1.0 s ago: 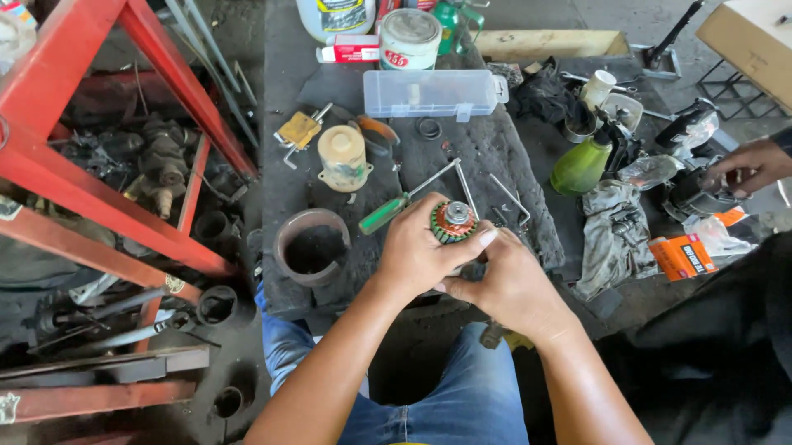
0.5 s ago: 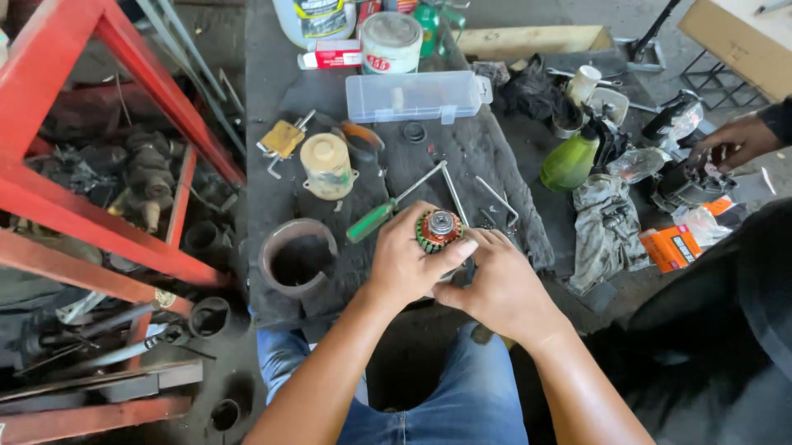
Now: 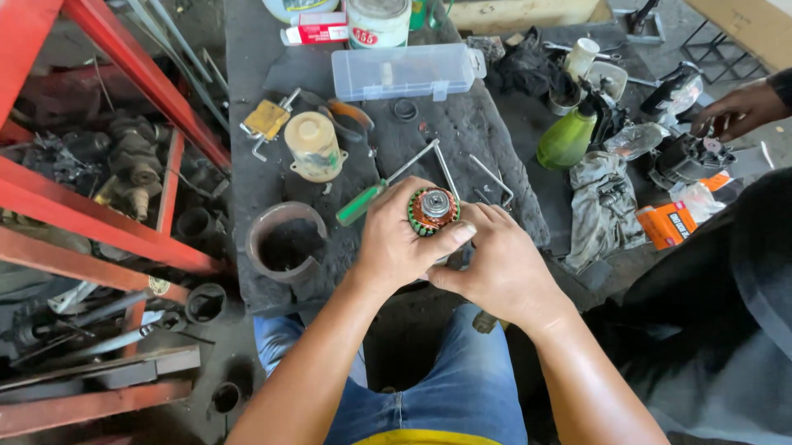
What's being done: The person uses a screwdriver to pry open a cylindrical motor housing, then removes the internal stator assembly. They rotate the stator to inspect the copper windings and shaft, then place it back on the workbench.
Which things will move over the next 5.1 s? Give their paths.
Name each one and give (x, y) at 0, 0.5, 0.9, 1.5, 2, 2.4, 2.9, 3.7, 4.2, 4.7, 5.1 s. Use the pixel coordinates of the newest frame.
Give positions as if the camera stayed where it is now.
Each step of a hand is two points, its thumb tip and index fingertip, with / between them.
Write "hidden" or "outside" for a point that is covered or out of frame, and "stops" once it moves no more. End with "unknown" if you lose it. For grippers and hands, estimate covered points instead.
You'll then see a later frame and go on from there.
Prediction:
green and copper motor armature: (432, 210) (441, 204) (437, 210) (427, 198) (431, 194) (434, 213) (442, 215) (443, 202) (452, 211) stops
silver metal motor end housing: (453, 258) (457, 256) (453, 256) (443, 242) (445, 242) (446, 257) (452, 260) (447, 251) (453, 256) stops
left hand: (469, 225)/(441, 202) (480, 218)/(448, 191) (472, 221)/(444, 200) (454, 205)/(434, 196) (462, 206)/(441, 194) (464, 220)/(443, 200) (472, 224)/(450, 201) (455, 201)/(449, 202) (466, 211)/(459, 212) stops
right hand: (420, 277)/(449, 225) (423, 270)/(453, 221) (426, 272)/(450, 215) (420, 268)/(445, 218) (419, 267)/(448, 216) (429, 276)/(449, 226) (434, 278)/(455, 223) (440, 272)/(464, 240) (447, 270)/(466, 251) stops

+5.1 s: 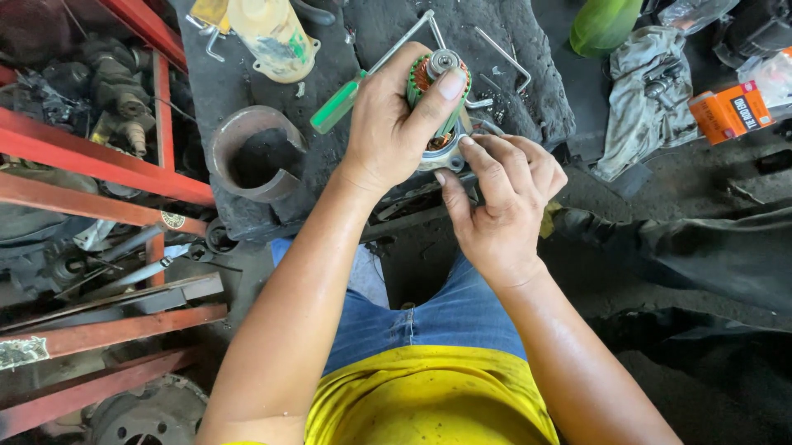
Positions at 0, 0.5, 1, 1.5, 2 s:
left hand: (456, 77)/(451, 86) (458, 79)/(443, 90) (475, 99)/(428, 98) (471, 99)/(426, 95) (473, 87)/(421, 96)
right hand: (441, 168)/(460, 144) (442, 172)/(461, 140) (445, 176)/(458, 140) (445, 173)/(452, 139) (454, 164)/(451, 129)

